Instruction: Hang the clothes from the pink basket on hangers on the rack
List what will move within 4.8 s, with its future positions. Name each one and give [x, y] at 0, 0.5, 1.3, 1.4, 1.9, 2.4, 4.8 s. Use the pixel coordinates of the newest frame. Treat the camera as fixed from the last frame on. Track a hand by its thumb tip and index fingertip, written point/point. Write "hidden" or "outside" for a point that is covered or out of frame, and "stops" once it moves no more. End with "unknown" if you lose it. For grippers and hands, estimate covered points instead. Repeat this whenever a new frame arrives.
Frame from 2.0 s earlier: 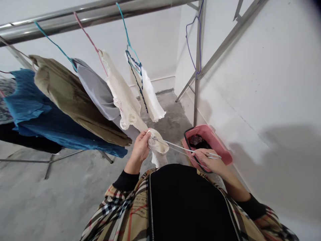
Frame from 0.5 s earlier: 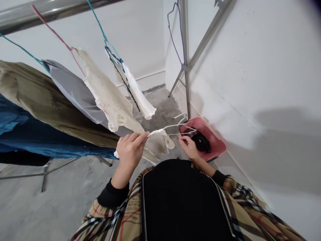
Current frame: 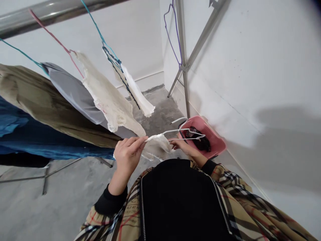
plain white top: [156, 146] [157, 145] [163, 142] [163, 142] [178, 141] [191, 120] [142, 79]
white wire hanger: [175, 131] [167, 129] [160, 131] [156, 129] [163, 123] [168, 72] hidden
left hand: [145, 141]/[146, 137] [137, 141]/[139, 137] [134, 145]/[136, 142] [133, 143]/[135, 141] [133, 139]/[134, 138] [138, 147]/[137, 142] unknown
right hand: [171, 139]/[170, 141] [177, 137]/[177, 139] [190, 130]/[186, 128] [190, 132]/[186, 124] [212, 132]/[207, 132] [210, 96]/[206, 97] unknown

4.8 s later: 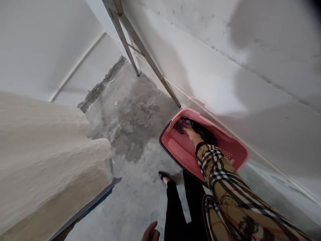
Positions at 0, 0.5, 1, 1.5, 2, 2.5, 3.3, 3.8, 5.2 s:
red and black patterned top: hidden [179, 150] outside outside outside hidden outside outside hidden

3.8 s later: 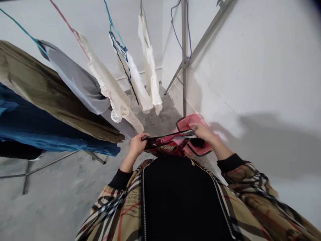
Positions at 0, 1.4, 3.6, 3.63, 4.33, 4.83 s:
red and black patterned top: [168, 143] [166, 138] [148, 148] [148, 148] [145, 147] [147, 139]
purple wire hanger: [181, 28] [181, 28] [181, 28] [180, 24] [184, 38] [183, 141]
left hand: [147, 141]/[150, 137] [144, 124]/[147, 121] [147, 134]/[145, 135] [147, 134]/[144, 136] [138, 132]/[137, 134] [142, 125]/[141, 129]

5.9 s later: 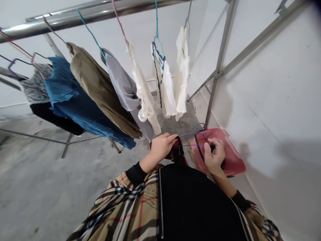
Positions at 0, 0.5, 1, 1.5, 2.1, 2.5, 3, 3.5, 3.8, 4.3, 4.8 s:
red and black patterned top: [176, 151] [184, 149] [181, 150] [178, 151] [183, 148] [181, 147] [183, 151] [180, 149] [181, 149] [181, 150] [179, 151]
purple wire hanger: [190, 136] [212, 149] [190, 143] [183, 141] [183, 145] [182, 139] stops
left hand: [176, 140]/[177, 137] [185, 147]/[186, 143] [166, 148]/[168, 145] [160, 147]/[162, 144] [160, 151]/[161, 148] [160, 146]/[161, 143] [160, 142]/[161, 139] [158, 141]/[159, 138] [160, 143]/[162, 140] stops
right hand: [203, 144]/[203, 140] [179, 149]/[177, 150] [199, 149]/[199, 150] [206, 143]/[204, 144] [210, 140]/[207, 140] [210, 142]/[209, 143] [223, 140]/[219, 137] [214, 143]/[211, 144] [212, 143]/[209, 143] [216, 142]/[214, 144] [210, 146]/[210, 149]

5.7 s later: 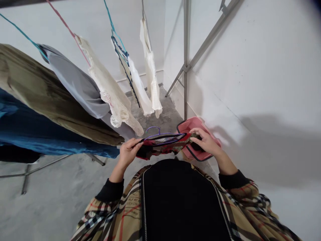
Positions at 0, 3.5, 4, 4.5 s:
red and black patterned top: [163, 147] [151, 153] hidden hidden
purple wire hanger: [161, 136] [137, 108] hidden hidden
light gray top on teal hanger: [75, 83] [75, 83] [70, 84] [70, 118]
left hand: [142, 143]/[144, 141] [80, 115]/[67, 109] [69, 99]/[50, 81] [45, 112]/[33, 94]
right hand: [190, 139]/[187, 134] [189, 133]/[182, 128] unknown

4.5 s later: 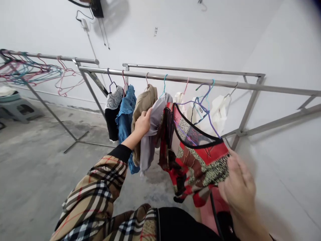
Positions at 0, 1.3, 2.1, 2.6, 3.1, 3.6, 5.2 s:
plain white top: [219, 115] [219, 115] [226, 130] [267, 138] [273, 130] [266, 128] [266, 128]
white wire hanger: [229, 96] [229, 96] [243, 97] [290, 103] stops
red and black patterned top: hidden [174, 120] [174, 120] [174, 120] [174, 120] [174, 120] [181, 129]
white blue-trimmed top on teal hanger: [200, 114] [200, 114] [200, 114] [216, 120] [232, 125] [256, 130] [256, 130]
cream lace top on pink hanger: [181, 104] [181, 104] [181, 104] [181, 104] [181, 104] [188, 121] [210, 131]
light gray top on teal hanger: [154, 127] [170, 97] [170, 97] [170, 97] [170, 97] [170, 97] [166, 111]
left hand: [148, 119]/[151, 109] [156, 150]/[157, 143] [192, 142]/[191, 133] [206, 128]/[197, 115] [230, 130]/[224, 120] [205, 119]/[195, 106] [179, 118]/[175, 114]

